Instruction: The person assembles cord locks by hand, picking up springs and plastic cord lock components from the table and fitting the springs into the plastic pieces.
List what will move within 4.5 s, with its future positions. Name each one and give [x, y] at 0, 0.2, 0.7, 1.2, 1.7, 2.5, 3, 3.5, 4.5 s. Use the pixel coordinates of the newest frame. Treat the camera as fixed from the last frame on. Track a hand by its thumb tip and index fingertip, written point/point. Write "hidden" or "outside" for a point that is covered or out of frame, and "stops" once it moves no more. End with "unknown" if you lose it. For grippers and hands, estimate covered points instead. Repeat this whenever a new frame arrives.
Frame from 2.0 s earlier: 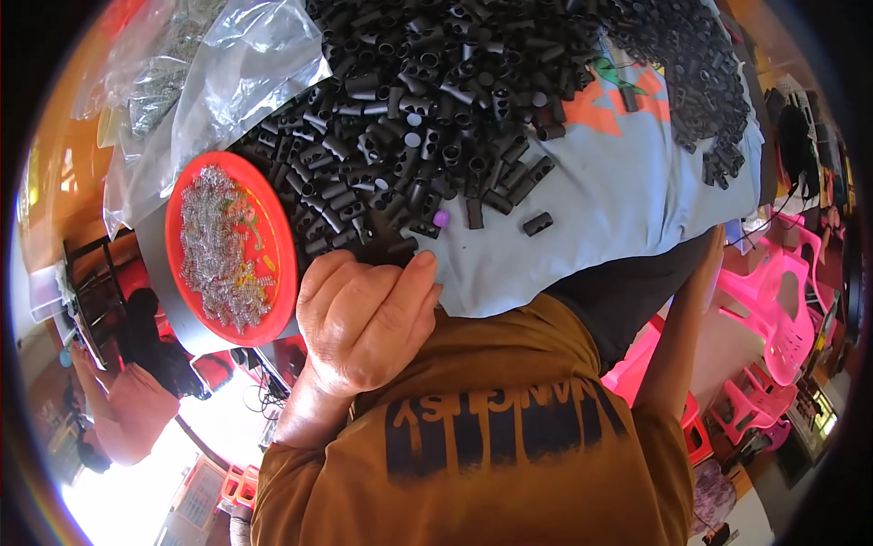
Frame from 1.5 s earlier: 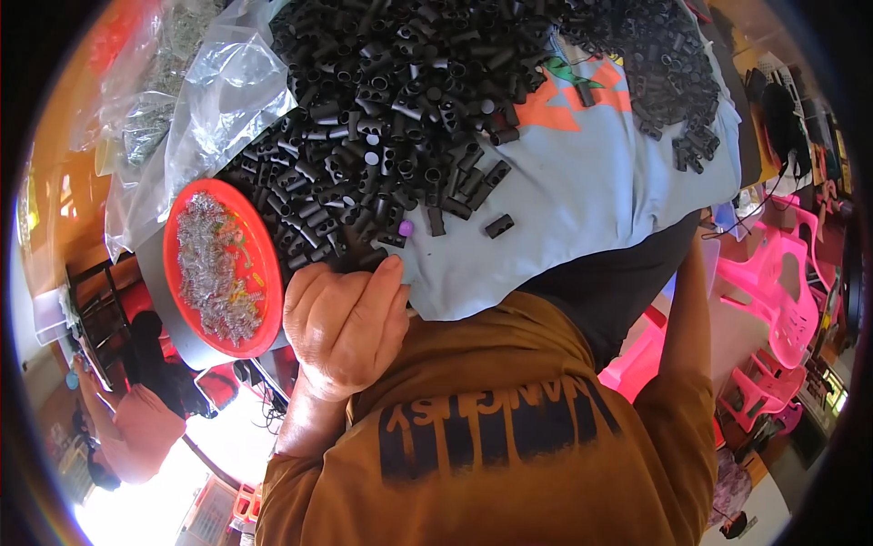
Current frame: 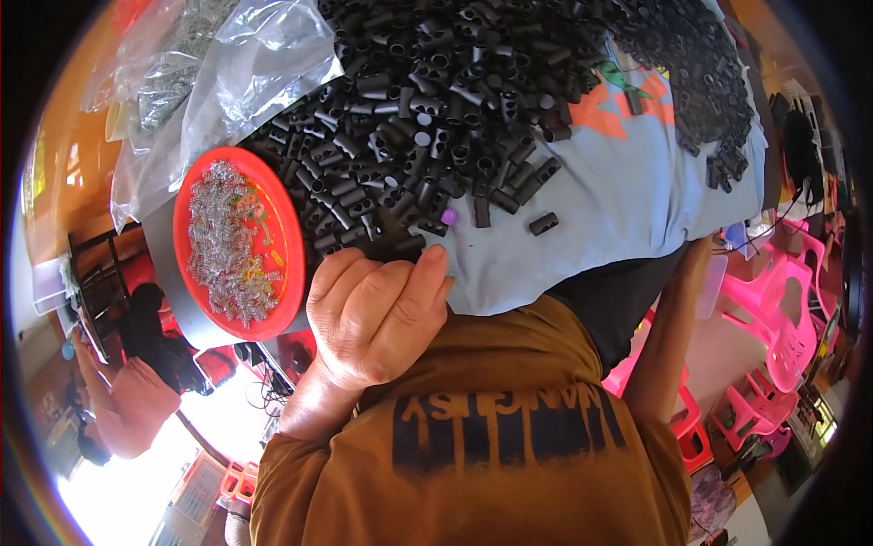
black cord lock barrel: [482, 212] [482, 212] [482, 212] [480, 209] [425, 323] [398, 330] [406, 308] [412, 312] [350, 328]
left hand: [426, 270]/[438, 248] [424, 270]/[431, 246] [456, 264]/[455, 235] [467, 229]/[460, 210] [427, 323]/[408, 284] [399, 334]/[369, 309] [278, 299]/[254, 283] [258, 255]/[252, 231] [340, 329]/[327, 317]
right hand: [708, 216]/[689, 201] [701, 210]/[699, 205] [710, 225]/[709, 210] [660, 306]/[675, 286] [438, 342]/[429, 299] [414, 338]/[393, 311] [416, 306]/[386, 287] [420, 307]/[391, 288] [359, 343]/[354, 316]

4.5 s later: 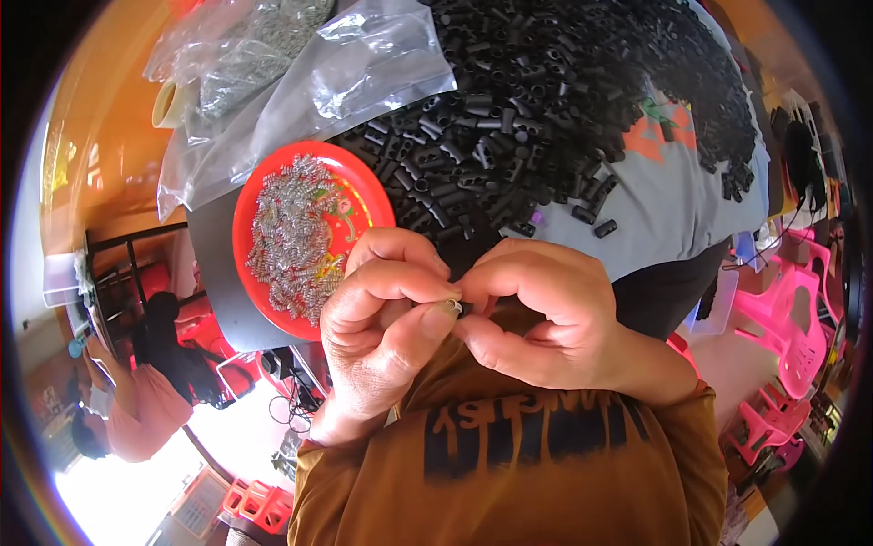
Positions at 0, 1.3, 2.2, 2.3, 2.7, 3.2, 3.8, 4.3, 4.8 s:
black cord lock barrel: [464, 308] [643, 206] [634, 225] [634, 226] [645, 229] [637, 224] [698, 207] [711, 245] [708, 279]
small metal spring: [454, 304] [641, 207] [625, 224] [625, 224] [636, 230] [627, 223] [690, 205] hidden hidden
black cord lock plunger: hidden hidden hidden hidden hidden hidden [698, 156] [707, 235] hidden
left hand: [447, 312]/[445, 297] [555, 248]/[577, 196] [612, 164]/[636, 118] [611, 160]/[635, 116] [634, 129]/[648, 103] [657, 109]/[660, 102] [688, 168]/[701, 143] [706, 234]/[697, 209] [677, 294]/[724, 249]
right hand: [459, 328]/[466, 298] [629, 214]/[646, 201] [623, 237]/[643, 218] [623, 236]/[643, 216] [629, 237]/[651, 214] [623, 235]/[644, 219] [687, 226]/[694, 192] [693, 265]/[711, 226] [695, 302]/[682, 281]

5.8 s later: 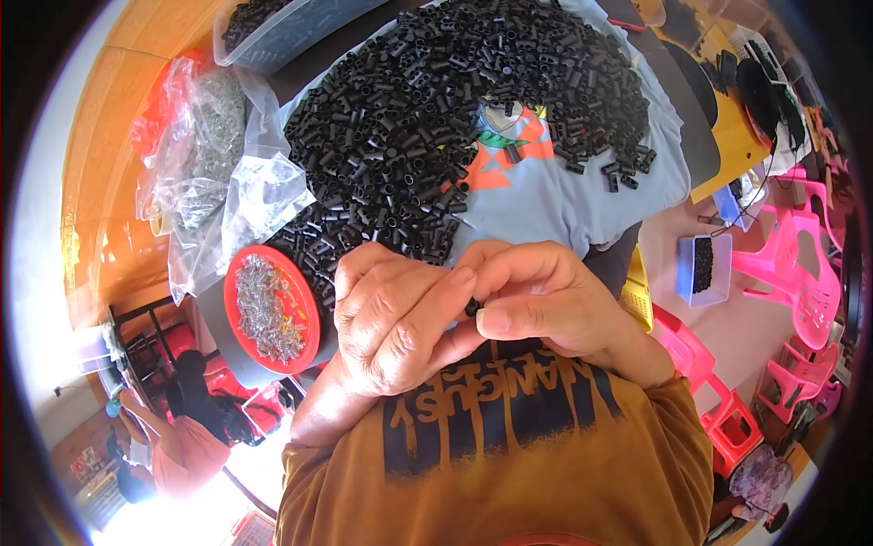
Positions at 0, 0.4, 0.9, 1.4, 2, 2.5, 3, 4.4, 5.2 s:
black cord lock barrel: [472, 307] [467, 315] [450, 307] [435, 314] [434, 330] [272, 100] hidden hidden hidden
black cord lock barrel: hidden hidden hidden hidden hidden hidden hidden [526, 258] [474, 285]
left hand: [491, 311]/[463, 269] [480, 309]/[462, 268] [481, 301]/[447, 261] [458, 300]/[435, 264] [445, 310]/[411, 287] [294, 115]/[273, 74] [379, 48]/[374, 13] [516, 275]/[526, 246] [282, 288]/[276, 276]
right hand: [482, 320]/[461, 308] [469, 324]/[453, 318] [462, 315]/[445, 314] [447, 321]/[432, 322] [439, 316]/[415, 323] [488, 283]/[473, 293] [534, 269]/[517, 274] [524, 275]/[529, 237] [473, 296]/[458, 274]

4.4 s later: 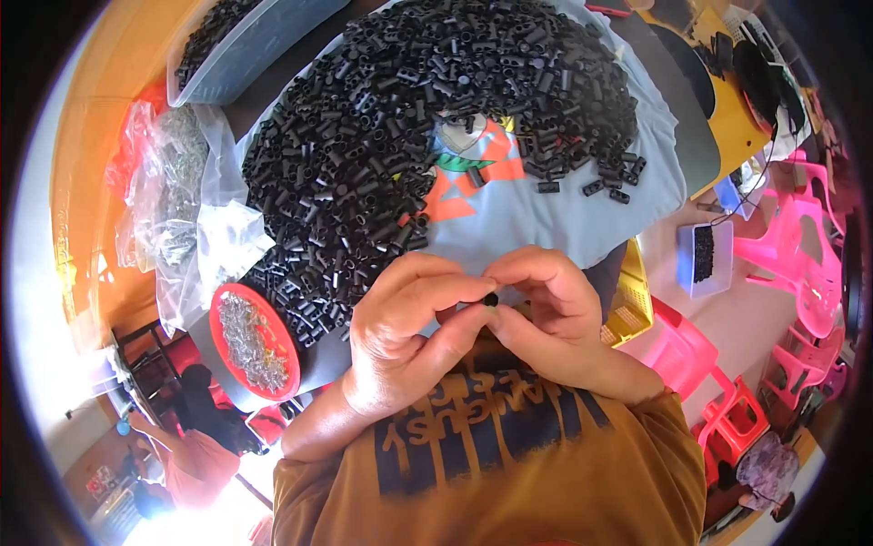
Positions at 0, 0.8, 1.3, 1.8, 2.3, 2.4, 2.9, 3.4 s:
black cord lock barrel: [490, 299] [438, 325] [424, 334] [356, 360] [329, 359] [336, 359] [404, 322] [438, 303]
small metal spring: hidden hidden hidden hidden [306, 363] [320, 360] [396, 322] [428, 304]
left hand: [480, 317]/[487, 290] [261, 323]/[254, 312] [261, 321]/[252, 313] [252, 351]/[232, 329] [303, 367]/[275, 338] [315, 360]/[287, 337] [353, 337]/[344, 319] [446, 160]/[451, 141]
right hand: [489, 315]/[493, 276] [440, 333]/[420, 316] [425, 344]/[408, 326] [361, 368]/[340, 352] [336, 376]/[322, 359] [340, 370]/[326, 354] [410, 332]/[400, 312] [448, 305]/[446, 287]

